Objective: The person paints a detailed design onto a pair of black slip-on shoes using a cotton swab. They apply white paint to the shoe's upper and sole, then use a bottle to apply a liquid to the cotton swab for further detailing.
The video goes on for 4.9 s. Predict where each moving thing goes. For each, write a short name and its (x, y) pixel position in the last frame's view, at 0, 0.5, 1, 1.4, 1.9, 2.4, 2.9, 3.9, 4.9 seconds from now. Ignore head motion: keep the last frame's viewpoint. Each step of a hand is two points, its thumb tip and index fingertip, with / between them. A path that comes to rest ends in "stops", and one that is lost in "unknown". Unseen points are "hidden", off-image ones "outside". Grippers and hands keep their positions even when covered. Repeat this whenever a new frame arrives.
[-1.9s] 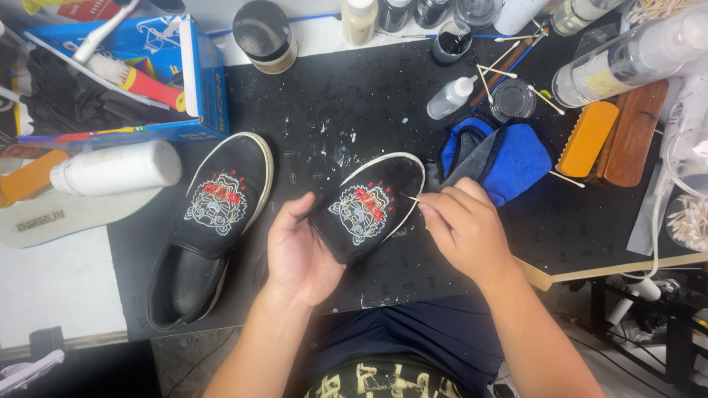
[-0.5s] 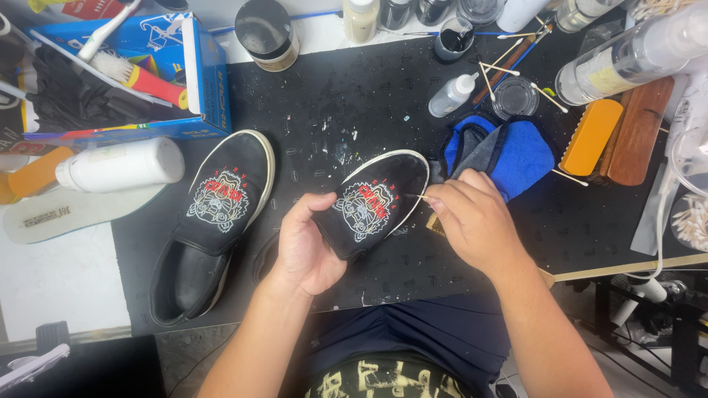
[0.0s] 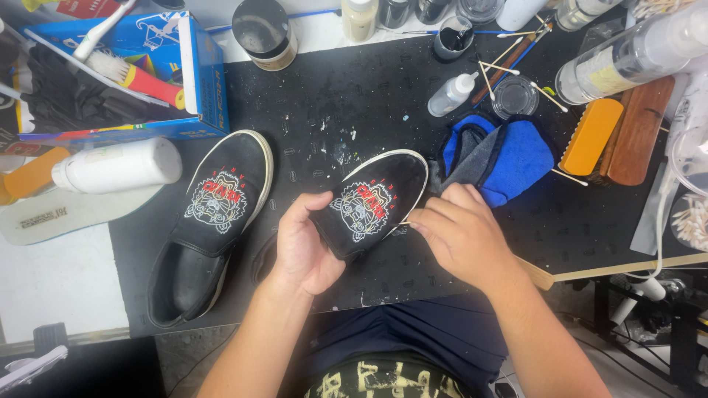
black slip-on shoe with tiger embroidery: (353, 219) (345, 213) (333, 214) (334, 213) (335, 210) (333, 215) (334, 216) (335, 216) (326, 213)
cotton swab with paint-darkened tip: (406, 223) (435, 204) (518, 125) (464, 28) (460, 27) (489, 21) (453, 84) (384, 206) (382, 209)
left hand: (324, 191)/(358, 184) (314, 194)/(342, 177) (311, 206)/(329, 184) (313, 205)/(332, 184) (314, 205)/(331, 184) (300, 200)/(329, 179) (305, 200)/(329, 179) (312, 203)/(336, 186) (291, 195)/(321, 175)
right hand: (415, 229)/(411, 219) (443, 201)/(442, 193) (528, 128)/(532, 117) (466, 25)/(474, 23) (457, 31)/(468, 28) (503, 21)/(501, 29) (480, 163)/(475, 157) (398, 209)/(391, 202) (392, 216)/(389, 208)

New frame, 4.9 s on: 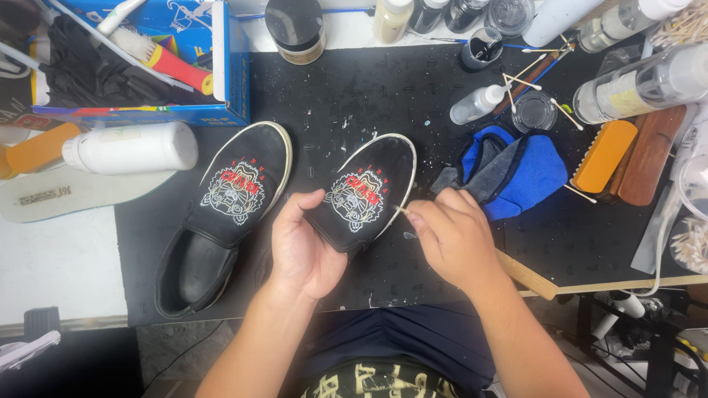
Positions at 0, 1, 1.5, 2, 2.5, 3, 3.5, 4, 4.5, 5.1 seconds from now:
cotton swab with paint-darkened tip: (403, 210) (400, 210) (400, 214) (401, 213) (399, 215) (400, 215) (396, 220) stops
right hand: (412, 218)/(409, 210) (411, 216)/(407, 208) (411, 218)/(406, 212) (410, 217)/(406, 210) (410, 220)/(405, 215) (409, 219)/(405, 212) (404, 229)/(401, 222) stops

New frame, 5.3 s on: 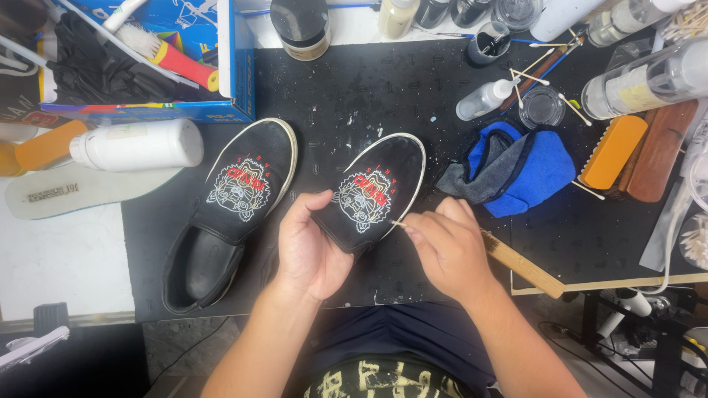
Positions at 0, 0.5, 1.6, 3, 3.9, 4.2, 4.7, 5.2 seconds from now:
black slip-on shoe with tiger embroidery: (356, 210) (350, 209) (336, 238) (334, 234) stops
cotton swab with paint-darkened tip: (399, 223) (403, 216) (409, 186) (393, 168) (391, 163) (389, 161) (385, 161) (371, 172)
left hand: (323, 190)/(356, 177) (312, 186)/(350, 170) (308, 228)/(335, 206) (327, 235)/(343, 209) stops
right hand: (408, 229)/(405, 221) (408, 226)/(404, 219) (417, 192)/(418, 183) (401, 179)/(400, 171) (398, 171)/(396, 166) (398, 164)/(396, 161) (396, 166)/(394, 163) (378, 179)/(376, 172)

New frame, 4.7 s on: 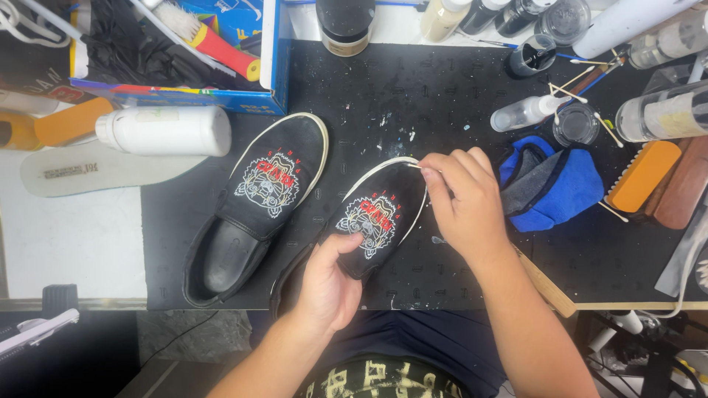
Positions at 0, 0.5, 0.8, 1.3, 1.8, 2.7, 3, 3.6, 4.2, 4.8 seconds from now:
black slip-on shoe with tiger embroidery: (361, 233) (359, 232) (358, 231) (349, 224) (352, 223) (359, 225) stops
cotton swab with paint-darkened tip: (417, 166) (403, 176) (385, 181) (427, 168) (402, 197) (387, 221) (398, 212) (376, 232) (382, 231) (388, 231)
left hand: (354, 233)/(370, 211) (351, 233)/(365, 209) (352, 233)/(366, 208) (407, 269)/(402, 247) (411, 259)/(407, 237) (405, 275)/(413, 239) (386, 273)/(399, 235) (391, 279)/(401, 229) (384, 279)/(401, 228) (343, 254)/(371, 278)
right hand: (428, 171)/(426, 168) (409, 183)/(408, 176) (399, 185)/(397, 177) (435, 176)/(434, 169) (415, 201)/(415, 194) (400, 233)/(400, 221) (403, 228)/(404, 219) (391, 243)/(388, 228) (397, 238)/(395, 229) (399, 232)/(401, 227)

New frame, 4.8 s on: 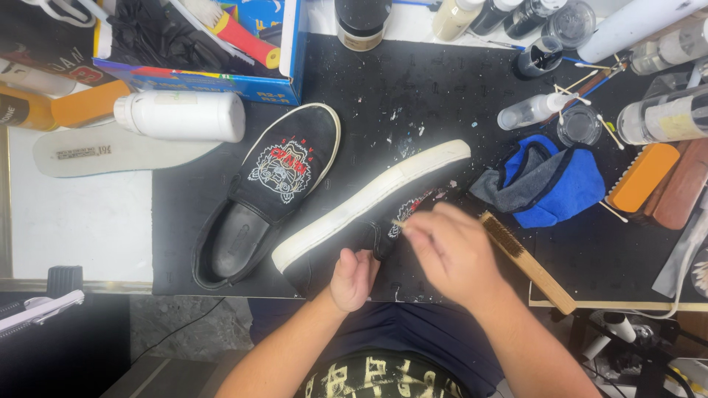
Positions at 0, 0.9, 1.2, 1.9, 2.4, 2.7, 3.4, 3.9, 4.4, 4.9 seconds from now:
black slip-on shoe with tiger embroidery: (366, 221) (366, 221) (363, 214) (364, 212) (365, 207) stops
cotton swab with paint-darkened tip: (399, 223) (393, 221) (410, 200) (423, 184) (420, 188) (418, 186) (449, 162) (458, 158) (441, 167) (423, 176)
left hand: (348, 249)/(374, 275) (347, 254)/(392, 232) (341, 240)/(366, 258) (342, 232)/(369, 193) (339, 225)/(370, 188) (341, 227)/(372, 189) (342, 225)/(374, 190) (344, 225)/(376, 189) (343, 223)/(370, 186) (342, 217)/(373, 182)
right hand: (410, 225)/(412, 220) (408, 226)/(409, 220) (422, 202)/(426, 199) (435, 188)/(436, 186) (434, 189)/(436, 187) (435, 186)/(434, 184) (450, 174)/(450, 170) (458, 170)/(460, 166) (452, 175)/(452, 171) (438, 181)/(437, 179)

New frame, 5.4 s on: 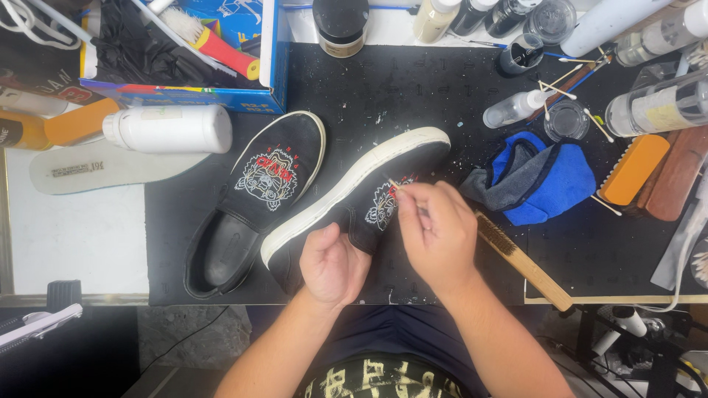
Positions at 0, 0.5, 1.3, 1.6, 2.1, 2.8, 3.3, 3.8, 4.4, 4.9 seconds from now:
black slip-on shoe with tiger embroidery: (353, 208) (353, 210) (354, 208) (354, 208) (355, 208) (359, 208) (352, 215) (341, 242) (344, 240) (343, 225)
cotton swab with paint-darkened tip: (394, 185) (396, 186) (386, 201) (381, 211) (383, 218) (444, 207) (444, 202) (444, 197) (403, 206) (394, 213)
left hand: (331, 224)/(361, 188) (331, 226)/(361, 191) (320, 213)/(374, 189) (320, 212)/(374, 191) (320, 211)/(372, 193) (315, 198)/(358, 171) (298, 204)/(333, 175) (286, 231)/(324, 203) (295, 231)/(332, 203) (294, 218)/(324, 191)
right hand: (405, 192)/(407, 189) (400, 198)/(400, 193) (398, 206)/(396, 201) (390, 214)/(387, 211) (390, 219)/(390, 214) (451, 220)/(450, 211) (471, 215)/(473, 212) (449, 202)/(448, 196) (410, 215)/(412, 209) (400, 222)/(401, 216)

